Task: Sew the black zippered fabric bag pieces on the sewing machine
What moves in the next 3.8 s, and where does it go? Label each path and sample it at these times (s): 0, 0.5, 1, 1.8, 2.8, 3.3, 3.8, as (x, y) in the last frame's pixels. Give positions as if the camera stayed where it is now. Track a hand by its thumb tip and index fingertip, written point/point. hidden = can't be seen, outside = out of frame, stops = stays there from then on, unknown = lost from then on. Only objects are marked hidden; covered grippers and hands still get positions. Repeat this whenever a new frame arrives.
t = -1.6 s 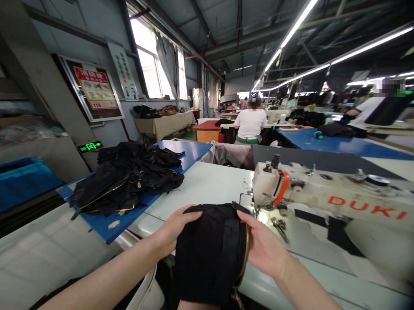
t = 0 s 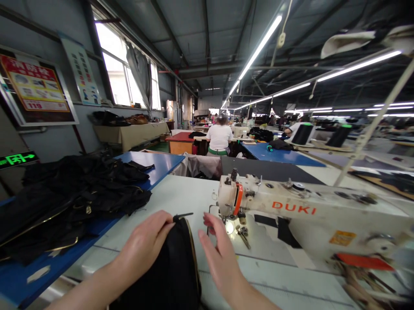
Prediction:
black zippered fabric bag: (169, 269) (139, 246) (167, 265) (177, 274) (189, 261) (186, 249) (186, 249)
left hand: (172, 224)/(172, 229) (175, 206)/(178, 212) (203, 243)/(208, 235) (207, 243)/(206, 247) (216, 242)/(215, 237) (214, 235)/(213, 230) (214, 236)/(213, 232)
right hand: (200, 233)/(202, 218) (164, 239)/(165, 208) (206, 242)/(206, 244) (210, 240)/(208, 243) (221, 241)/(223, 246) (261, 234)/(257, 235) (251, 208)/(253, 199)

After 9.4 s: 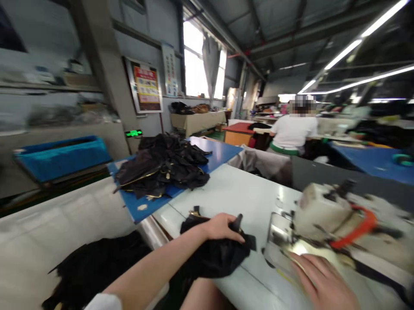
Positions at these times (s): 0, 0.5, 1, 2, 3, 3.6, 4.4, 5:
black zippered fabric bag: (217, 250) (243, 252) (250, 257) (249, 257) hidden (252, 250) (252, 244) (252, 242)
left hand: (247, 244)/(242, 237) (281, 251)/(275, 243) (290, 259)/(284, 251) (289, 261)/(281, 252) unknown

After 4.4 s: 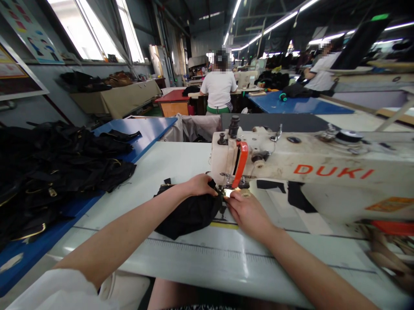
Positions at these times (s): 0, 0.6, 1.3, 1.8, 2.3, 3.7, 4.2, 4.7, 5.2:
black zippered fabric bag: (189, 212) (189, 211) (181, 217) (175, 222) (172, 235) (152, 224) (14, 237) (163, 224) (179, 219)
right hand: (228, 203)/(225, 203) (229, 205)/(227, 204) (232, 205)/(228, 205) (229, 211)/(222, 208) (213, 220)/(211, 207) (170, 210)/(176, 200) (158, 220)/(169, 200) (184, 215)/(173, 218) (202, 215)/(200, 223)

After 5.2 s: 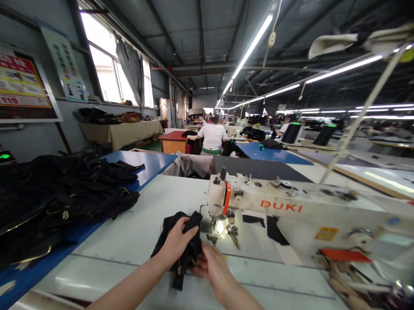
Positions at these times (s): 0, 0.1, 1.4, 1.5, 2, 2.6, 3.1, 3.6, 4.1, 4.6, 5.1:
black zippered fabric bag: (180, 243) (180, 242) (181, 235) (181, 236) (179, 233) (186, 232) (188, 231) (187, 227) stops
wide black fabric scrap: (276, 231) (276, 231) (276, 231) (276, 231) (276, 231) (276, 231) (276, 231) (276, 231) (271, 223) (262, 221) (262, 221)
left hand: (197, 226)/(195, 222) (199, 226)/(196, 222) (190, 249)/(199, 244) (188, 253)/(199, 243) (190, 254)/(199, 240) (201, 246)/(206, 239) (203, 246)/(207, 240) (203, 240)/(208, 236) stops
right hand: (200, 239)/(197, 248) (199, 240)/(198, 250) (198, 244)/(200, 245) (198, 244)/(200, 245) (203, 242)/(203, 240) (209, 240)/(209, 240) (212, 242)/(213, 243) (275, 241)/(270, 241) (273, 236)/(269, 234) (263, 243)/(261, 246) (276, 244)/(264, 239)

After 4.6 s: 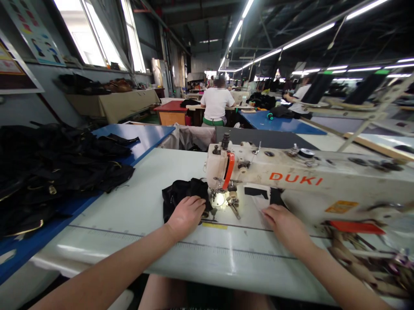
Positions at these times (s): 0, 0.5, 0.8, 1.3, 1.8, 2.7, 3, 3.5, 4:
narrow black fabric strip: (256, 192) (256, 192) (256, 192) (253, 190) (268, 189) (264, 188) (268, 189) (274, 192) (275, 195)
wide black fabric scrap: (277, 197) (277, 197) (277, 197) (277, 197) (277, 197) (277, 197) (277, 205) (270, 199) (268, 209)
right hand: (265, 214)/(262, 216) (280, 215)/(266, 210) (276, 214)/(263, 208) (262, 195)/(261, 197) (270, 190)/(268, 191) (270, 192)/(269, 198) (277, 194)/(277, 196) (275, 203)/(271, 200) (270, 197)/(275, 205)

